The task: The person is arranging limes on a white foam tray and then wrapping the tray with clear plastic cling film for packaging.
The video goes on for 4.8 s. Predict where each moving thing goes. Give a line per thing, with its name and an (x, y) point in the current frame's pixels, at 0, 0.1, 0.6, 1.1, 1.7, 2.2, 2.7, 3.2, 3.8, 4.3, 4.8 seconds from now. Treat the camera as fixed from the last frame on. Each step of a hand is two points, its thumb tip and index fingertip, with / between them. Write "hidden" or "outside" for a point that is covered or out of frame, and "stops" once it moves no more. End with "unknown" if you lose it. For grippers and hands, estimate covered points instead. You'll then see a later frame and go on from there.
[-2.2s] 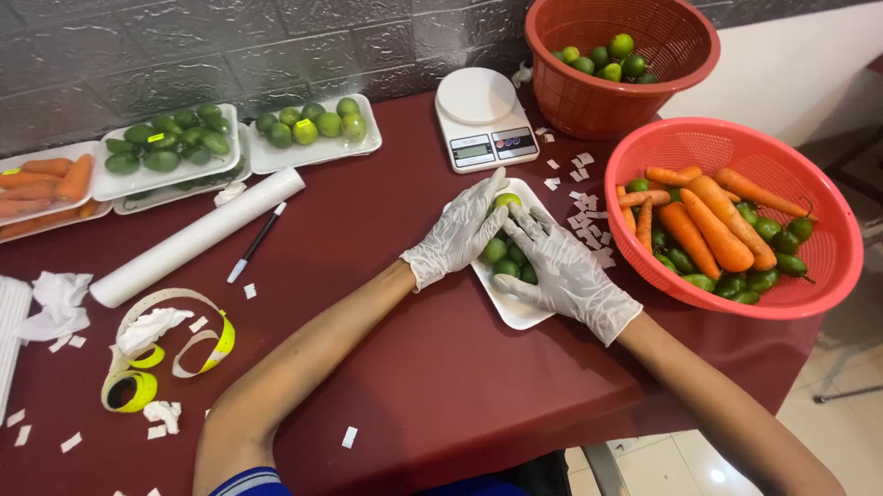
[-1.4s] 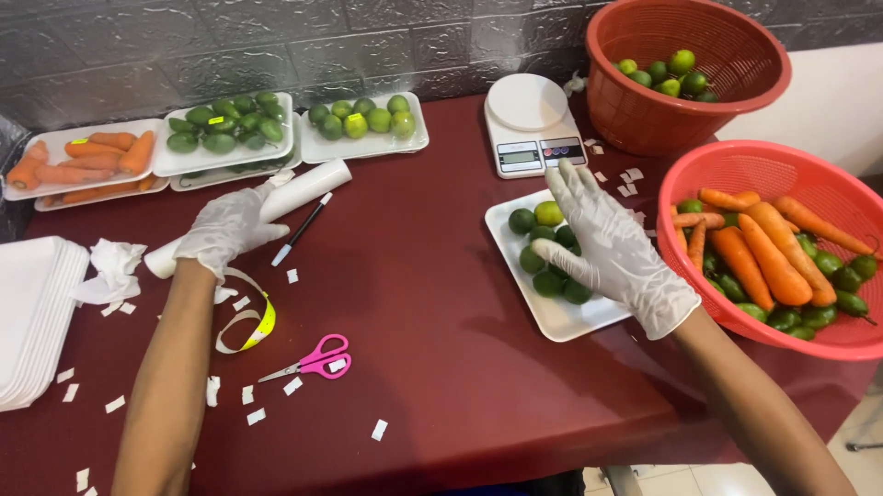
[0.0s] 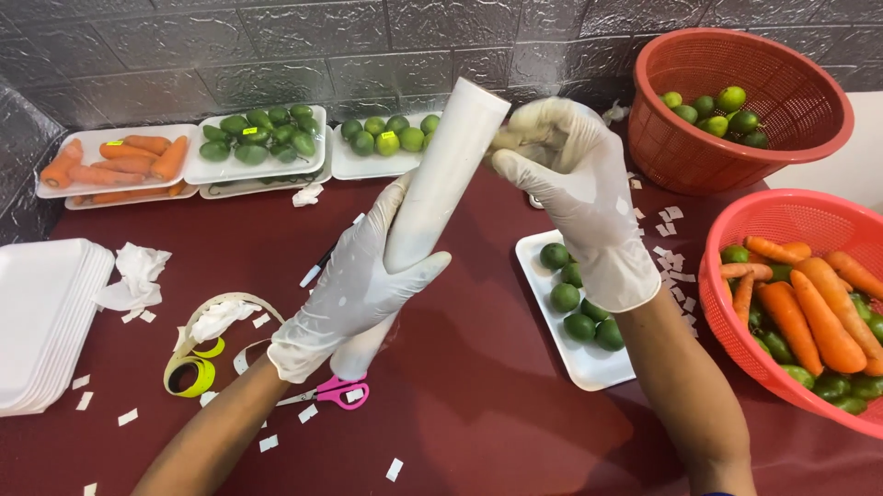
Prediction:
roll of clear cling film: (414, 237) (413, 238) (428, 241) (408, 235) (357, 232) (450, 207) (429, 236) (426, 244) (406, 245) (396, 230) (388, 226)
left hand: (443, 259)/(421, 172) (443, 255)/(417, 168) (446, 251)/(410, 177) (442, 244)/(408, 176) (402, 239)/(396, 195) (409, 236)/(428, 213) (419, 223)/(410, 164) (427, 229)/(414, 169) (388, 212)/(412, 177) (387, 198)/(398, 160) (367, 186)/(381, 158)
right hand: (496, 161)/(518, 126) (484, 157)/(478, 142) (499, 150)/(492, 156) (522, 134)/(513, 152) (487, 157)/(449, 211) (449, 184)/(444, 159) (425, 246)/(446, 176) (452, 189)/(457, 179) (480, 150)/(476, 157) (427, 211)/(424, 211) (440, 191)/(429, 195)

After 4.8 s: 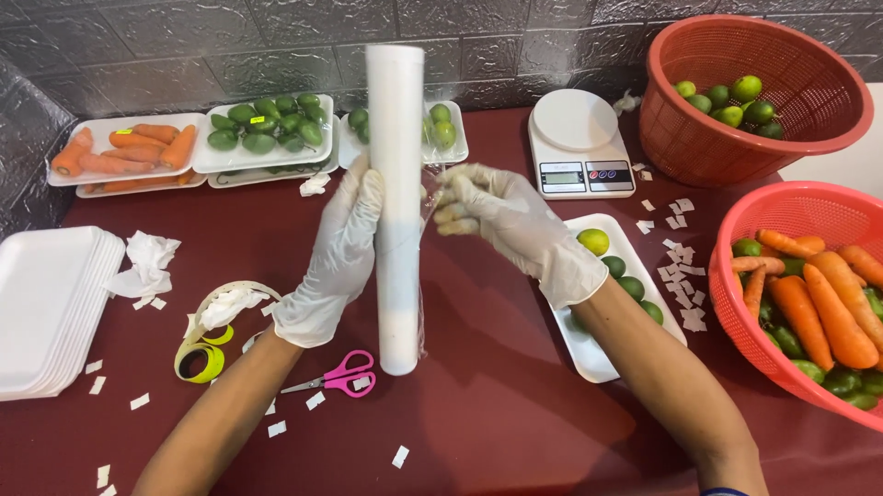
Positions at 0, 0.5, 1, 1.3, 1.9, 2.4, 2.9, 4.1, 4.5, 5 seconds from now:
roll of clear cling film: (397, 214) (392, 198) (380, 192) (353, 178) (327, 174) (371, 218) (402, 239) (397, 220) (352, 199) (308, 171)
left hand: (376, 175)/(390, 146) (374, 165)/(378, 120) (347, 160)/(358, 131) (312, 139)/(330, 117) (280, 126)/(315, 105) (347, 146)/(398, 179) (427, 200)/(437, 184) (399, 170)/(413, 166) (323, 138)/(362, 151) (283, 115)/(304, 119)
right hand: (449, 180)/(438, 184) (415, 209)/(412, 211) (424, 198)/(410, 212) (405, 272)/(406, 254) (399, 318)/(384, 286) (466, 164)/(419, 189) (466, 161)/(424, 177) (503, 137)/(498, 152) (456, 174)/(405, 215) (390, 253)/(390, 256)

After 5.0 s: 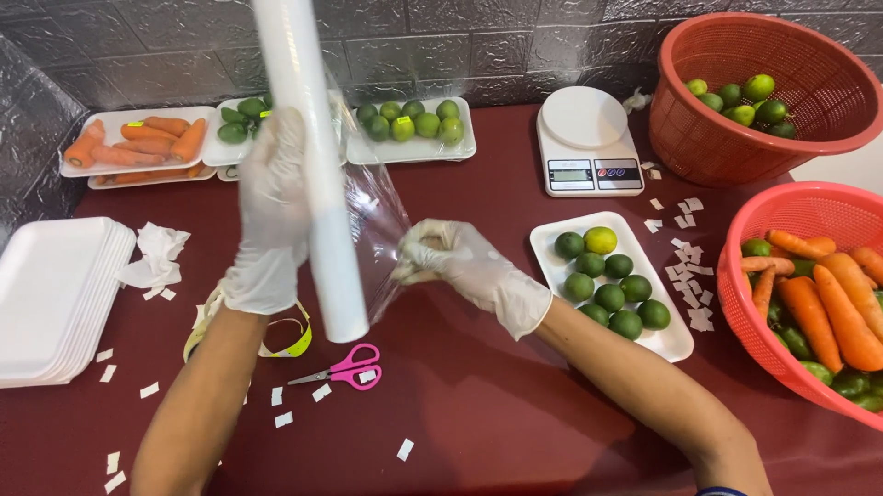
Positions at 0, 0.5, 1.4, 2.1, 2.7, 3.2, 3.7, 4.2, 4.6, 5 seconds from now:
roll of clear cling film: (317, 165) (321, 192) (377, 228) (411, 211) (401, 207) (384, 184) (365, 176) (325, 205) (338, 293) (350, 316)
left hand: (293, 109)/(314, 114) (306, 119)/(340, 137) (404, 186)/(408, 188) (402, 185)/(430, 170) (406, 179)/(422, 174) (383, 171)/(412, 163) (407, 198)/(383, 161) (332, 188)/(338, 139) (376, 261)/(348, 229) (363, 285)/(333, 263)
right hand: (397, 249)/(397, 252) (424, 212)/(398, 236) (473, 165)/(461, 175) (568, 133)/(552, 140) (591, 113)/(576, 119) (606, 95)/(590, 110) (641, 76)/(627, 91) (669, 58)/(656, 79) (567, 160)/(558, 170) (512, 196)/(520, 199)

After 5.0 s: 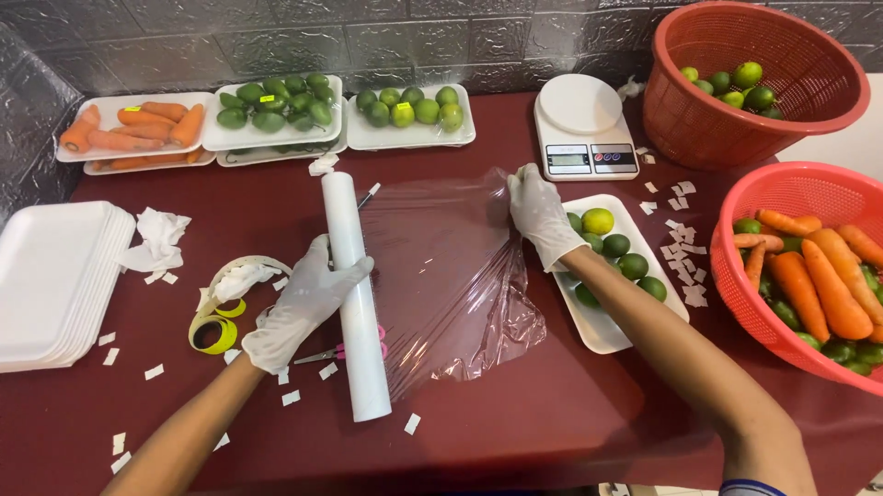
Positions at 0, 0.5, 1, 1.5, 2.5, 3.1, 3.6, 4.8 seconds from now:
roll of clear cling film: (355, 293) (354, 296) (355, 295) (356, 297) (377, 284) stops
left hand: (368, 262)/(336, 242) (375, 260)/(346, 246) (371, 264)/(340, 258) (374, 265)/(339, 260) (427, 244)/(430, 196) (494, 225)/(503, 202) (495, 230)/(502, 202) (491, 233)/(494, 187)
right hand: (511, 178)/(518, 182) (498, 192)/(510, 187) (492, 293)/(471, 230) (521, 342)/(491, 240) (540, 335)/(532, 280) (550, 340)/(549, 296) (529, 323)/(529, 294) (560, 362)/(559, 334)

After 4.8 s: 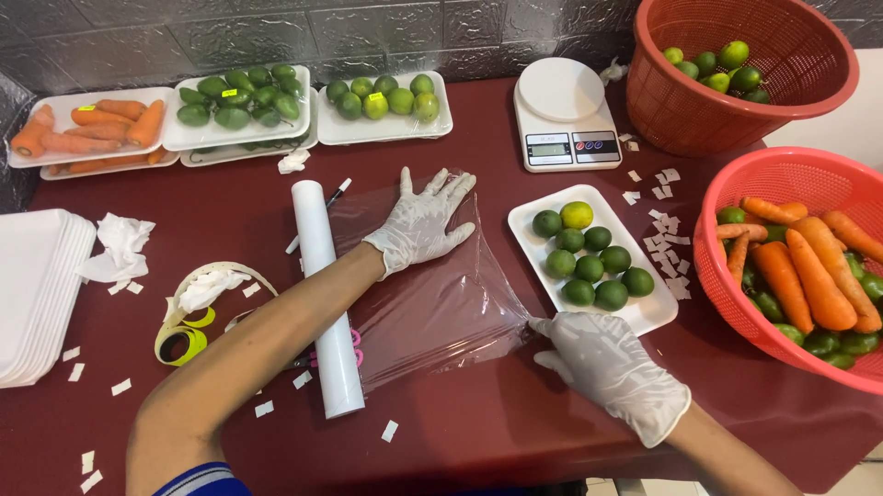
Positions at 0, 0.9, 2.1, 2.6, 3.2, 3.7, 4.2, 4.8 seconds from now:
white foam tray of loose limes: (592, 265) (592, 265) (586, 270) (548, 259) (516, 259) (475, 263) (501, 249) (572, 250)
left hand: (470, 226)/(471, 178) (465, 187)/(461, 155) (520, 207)/(525, 209) (487, 188)/(497, 194) (456, 192)/(468, 191) (414, 195)/(424, 195) (438, 191)/(446, 185) (514, 192)/(518, 190)
right hand: (541, 357)/(540, 328) (514, 400)/(505, 341) (634, 337)/(634, 323) (629, 333)/(583, 312) (590, 339)/(552, 316) (544, 336)/(510, 325) (556, 311)/(549, 302) (627, 319)/(619, 307)

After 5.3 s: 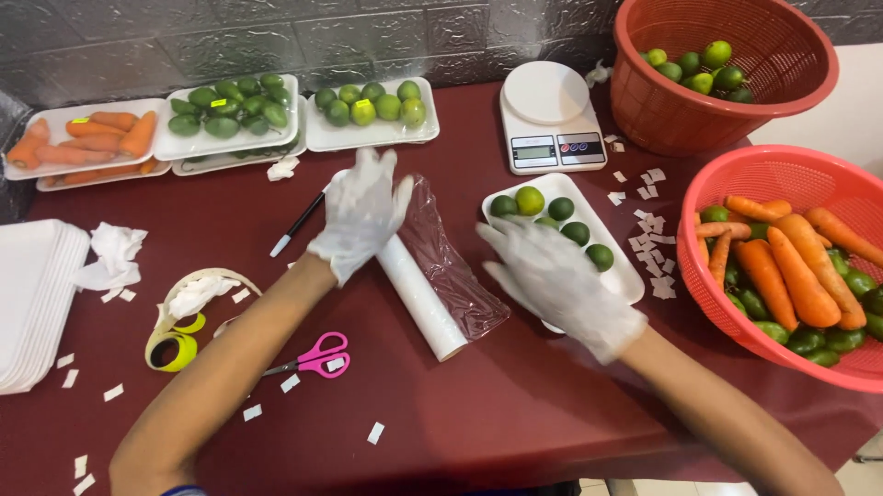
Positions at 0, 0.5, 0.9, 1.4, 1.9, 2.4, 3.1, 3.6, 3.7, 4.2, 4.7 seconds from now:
roll of clear cling film: (397, 265) (383, 268) (347, 286) (312, 292) (289, 300) stops
left hand: (408, 180)/(394, 158) (380, 238)/(393, 213) (347, 279)/(357, 231) (326, 294)/(330, 231) (305, 301)/(291, 249) (289, 300)/(273, 247) (309, 310)/(269, 249) (315, 315)/(271, 248) (314, 315)/(272, 248) (323, 312)/(287, 235) (310, 304)/(290, 246)
right hand: (492, 268)/(484, 238) (408, 239)/(404, 204) (403, 239)/(402, 203) (404, 241)/(410, 200) (392, 209)/(411, 182) (354, 265)/(380, 186) (417, 342)/(394, 225) (452, 349)/(418, 236) (454, 348)/(416, 235) (488, 351)/(456, 216) (393, 428)/(379, 385)

